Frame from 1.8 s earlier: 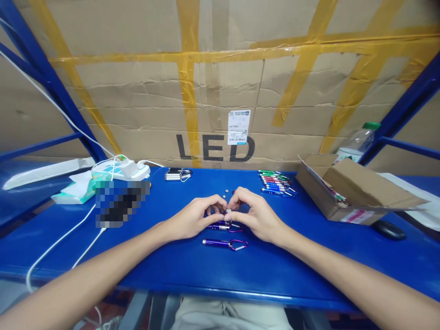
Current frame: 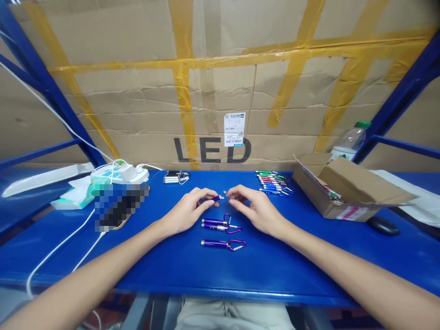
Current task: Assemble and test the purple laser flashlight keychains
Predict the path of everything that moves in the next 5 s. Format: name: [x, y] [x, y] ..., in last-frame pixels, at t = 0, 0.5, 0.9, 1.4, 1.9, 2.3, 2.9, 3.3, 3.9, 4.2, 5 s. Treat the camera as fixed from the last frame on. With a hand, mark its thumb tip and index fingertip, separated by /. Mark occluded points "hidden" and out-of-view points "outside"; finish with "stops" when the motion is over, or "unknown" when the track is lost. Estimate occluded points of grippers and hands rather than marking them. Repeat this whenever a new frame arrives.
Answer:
purple flashlight body: [213, 199] [215, 204] [215, 206] [213, 201] [217, 203] [214, 201] [213, 200] [215, 200] [206, 197] [205, 196] [207, 191]
silver button battery: [222, 197] [222, 197] [222, 197] hidden hidden hidden [218, 200] [220, 201] [219, 205] stops
silver button battery: [229, 201] [226, 203] [221, 207] [218, 204] [221, 205] [219, 202] hidden hidden hidden hidden hidden
left hand: [215, 201]/[219, 198] [222, 210]/[223, 205] [222, 210]/[223, 205] [216, 205]/[220, 201] [215, 205]/[223, 202] [214, 204]/[220, 199] [213, 202]/[218, 197] [214, 203]/[221, 198] [210, 203]/[218, 202] [210, 201]/[217, 201] [208, 193]/[211, 190]
right hand: [230, 199]/[227, 200] [227, 204]/[224, 204] [226, 209]/[221, 207] [232, 205]/[220, 200] [231, 205]/[230, 210] [233, 205]/[230, 208] [231, 209]/[215, 203] [233, 199]/[228, 200] [233, 198]/[228, 199] [233, 199]/[228, 203] [228, 203]/[227, 206]

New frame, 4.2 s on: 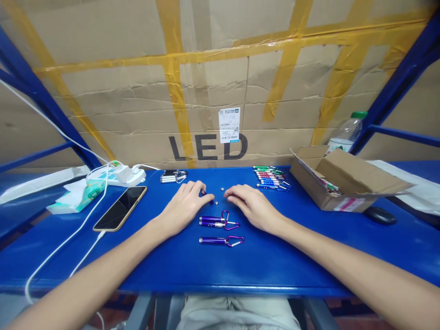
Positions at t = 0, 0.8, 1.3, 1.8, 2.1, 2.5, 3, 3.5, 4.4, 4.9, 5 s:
purple flashlight body: [203, 193] [205, 188] [205, 189] [208, 194] [211, 198] [212, 201] [212, 202] [213, 202] [209, 195] [213, 202] [213, 202]
left hand: [207, 199]/[215, 198] [205, 191]/[208, 187] [207, 192]/[209, 189] [212, 199]/[214, 195] [215, 204]/[218, 200] [217, 206]/[220, 201] [218, 207]/[221, 202] [220, 208]/[219, 204] [216, 203]/[213, 197] [224, 210]/[221, 204] [224, 211]/[222, 204]
right hand: [230, 196]/[226, 200] [226, 200]/[225, 203] [227, 201]/[223, 202] [226, 196]/[222, 196] [224, 200]/[221, 200] [223, 204]/[217, 203] [223, 206]/[216, 204] [228, 195]/[221, 193] [227, 200]/[227, 203] [220, 203]/[221, 202] [220, 204]/[219, 201]

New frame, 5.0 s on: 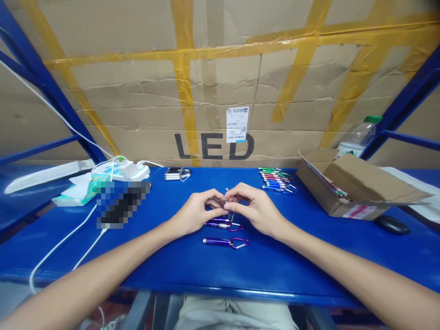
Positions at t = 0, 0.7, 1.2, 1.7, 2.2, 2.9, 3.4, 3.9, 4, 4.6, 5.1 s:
purple flashlight body: [217, 203] [219, 203] [215, 200] [212, 194] [215, 197] [218, 202] [217, 196] [217, 195] [219, 197] [216, 203] [216, 203]
end cap with purple carabiner: hidden hidden hidden hidden hidden hidden [238, 192] [236, 194] [236, 196] [228, 201] [227, 204]
silver button battery: [226, 189] [226, 189] [226, 189] [228, 194] [230, 199] [225, 204] hidden hidden hidden hidden hidden
left hand: [229, 212]/[226, 205] [229, 212]/[226, 206] [223, 206]/[223, 202] [220, 200]/[217, 196] [221, 203]/[219, 199] [223, 209]/[224, 204] [221, 203]/[221, 195] [219, 202]/[222, 190] [219, 203]/[223, 189] [222, 208]/[224, 202] [221, 207]/[224, 204]
right hand: [225, 205]/[224, 202] [222, 208]/[229, 203] [231, 203]/[224, 202] [234, 201]/[221, 195] [232, 200]/[229, 204] [226, 207]/[229, 203] [243, 189]/[236, 187] [237, 197]/[233, 194] [237, 196]/[233, 197] [232, 200]/[227, 200] [232, 201]/[232, 204]

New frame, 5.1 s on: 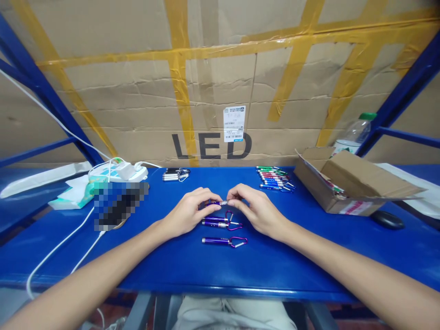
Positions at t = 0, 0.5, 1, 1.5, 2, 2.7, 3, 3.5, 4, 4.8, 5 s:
purple flashlight body: [214, 203] [215, 203] [215, 206] [216, 208] [218, 205] [218, 208] [210, 195] [212, 198] [212, 197] [215, 204] [215, 206]
end cap with purple carabiner: [225, 203] [226, 202] [226, 205] [227, 209] [229, 207] [229, 210] [237, 197] [237, 203] [237, 202] [228, 201] [228, 202]
left hand: [220, 206]/[223, 203] [221, 205]/[223, 204] [223, 208]/[223, 207] [218, 212]/[223, 208] [221, 209]/[224, 204] [221, 211]/[223, 206] [216, 197]/[217, 196] [218, 200]/[218, 198] [217, 200]/[222, 197] [223, 208]/[221, 207] [223, 209]/[221, 209]
right hand: [230, 200]/[231, 203] [232, 202]/[230, 206] [232, 207]/[228, 210] [224, 207]/[230, 212] [226, 205]/[231, 208] [227, 203]/[231, 212] [240, 197]/[232, 196] [239, 203]/[239, 202] [239, 204]/[237, 202] [226, 202]/[228, 206] [226, 203]/[228, 206]

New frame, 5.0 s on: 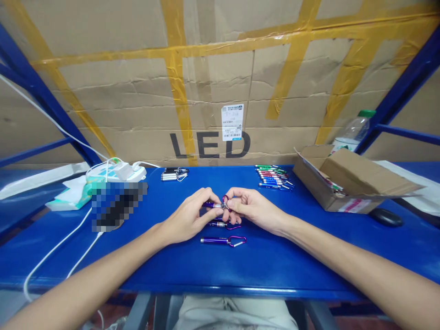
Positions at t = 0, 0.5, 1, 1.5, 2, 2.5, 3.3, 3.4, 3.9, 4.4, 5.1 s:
purple flashlight body: [212, 205] [213, 208] [209, 200] [208, 201] [210, 203] [213, 206] [208, 195] [207, 196] [210, 207] [210, 207] [210, 203]
left hand: [221, 209]/[219, 208] [222, 211]/[218, 211] [218, 200]/[217, 202] [222, 200]/[217, 207] [223, 202]/[219, 210] [220, 206]/[220, 216] [214, 197]/[216, 196] [214, 198]/[214, 197] [222, 209]/[221, 207] [220, 208]/[220, 204] [219, 206]/[220, 202]
right hand: [223, 203]/[225, 206] [223, 199]/[228, 211] [223, 201]/[226, 211] [222, 211]/[219, 211] [224, 211]/[228, 216] [226, 205]/[234, 214] [230, 197]/[232, 204] [234, 192]/[236, 202] [227, 208]/[224, 203] [228, 200]/[225, 204] [228, 202]/[230, 205]

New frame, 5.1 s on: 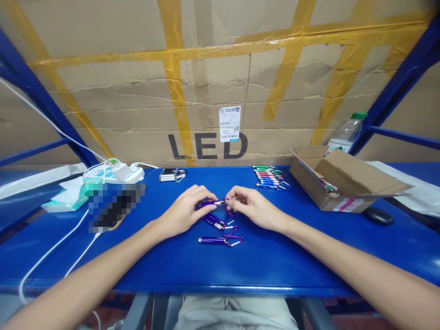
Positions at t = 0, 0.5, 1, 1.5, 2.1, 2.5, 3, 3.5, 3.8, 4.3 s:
purple flashlight body: [208, 204] [210, 205] [209, 206] [212, 212] [210, 205] stops
purple flashlight keychain: [212, 240] [212, 240] [212, 240] [217, 241] [210, 215] stops
purple flashlight keychain: [214, 224] [214, 224] [214, 224] [214, 224] [210, 212] stops
purple flashlight keychain: [216, 219] [216, 219] [216, 219] [216, 219] [211, 209] stops
end cap with purple carabiner: [226, 203] [226, 204] [227, 212] [227, 215] [226, 207] stops
left hand: [217, 206]/[218, 203] [217, 207]/[219, 204] [216, 209]/[218, 207] [217, 248]/[222, 212] [215, 222]/[216, 204] stops
right hand: [226, 202]/[228, 205] [232, 200]/[234, 204] [237, 199]/[241, 208] [228, 216]/[230, 216] [229, 219]/[227, 210] [230, 209]/[232, 209] [229, 214]/[229, 211] [230, 211]/[231, 213] [231, 214]/[233, 214] [231, 211]/[230, 212]

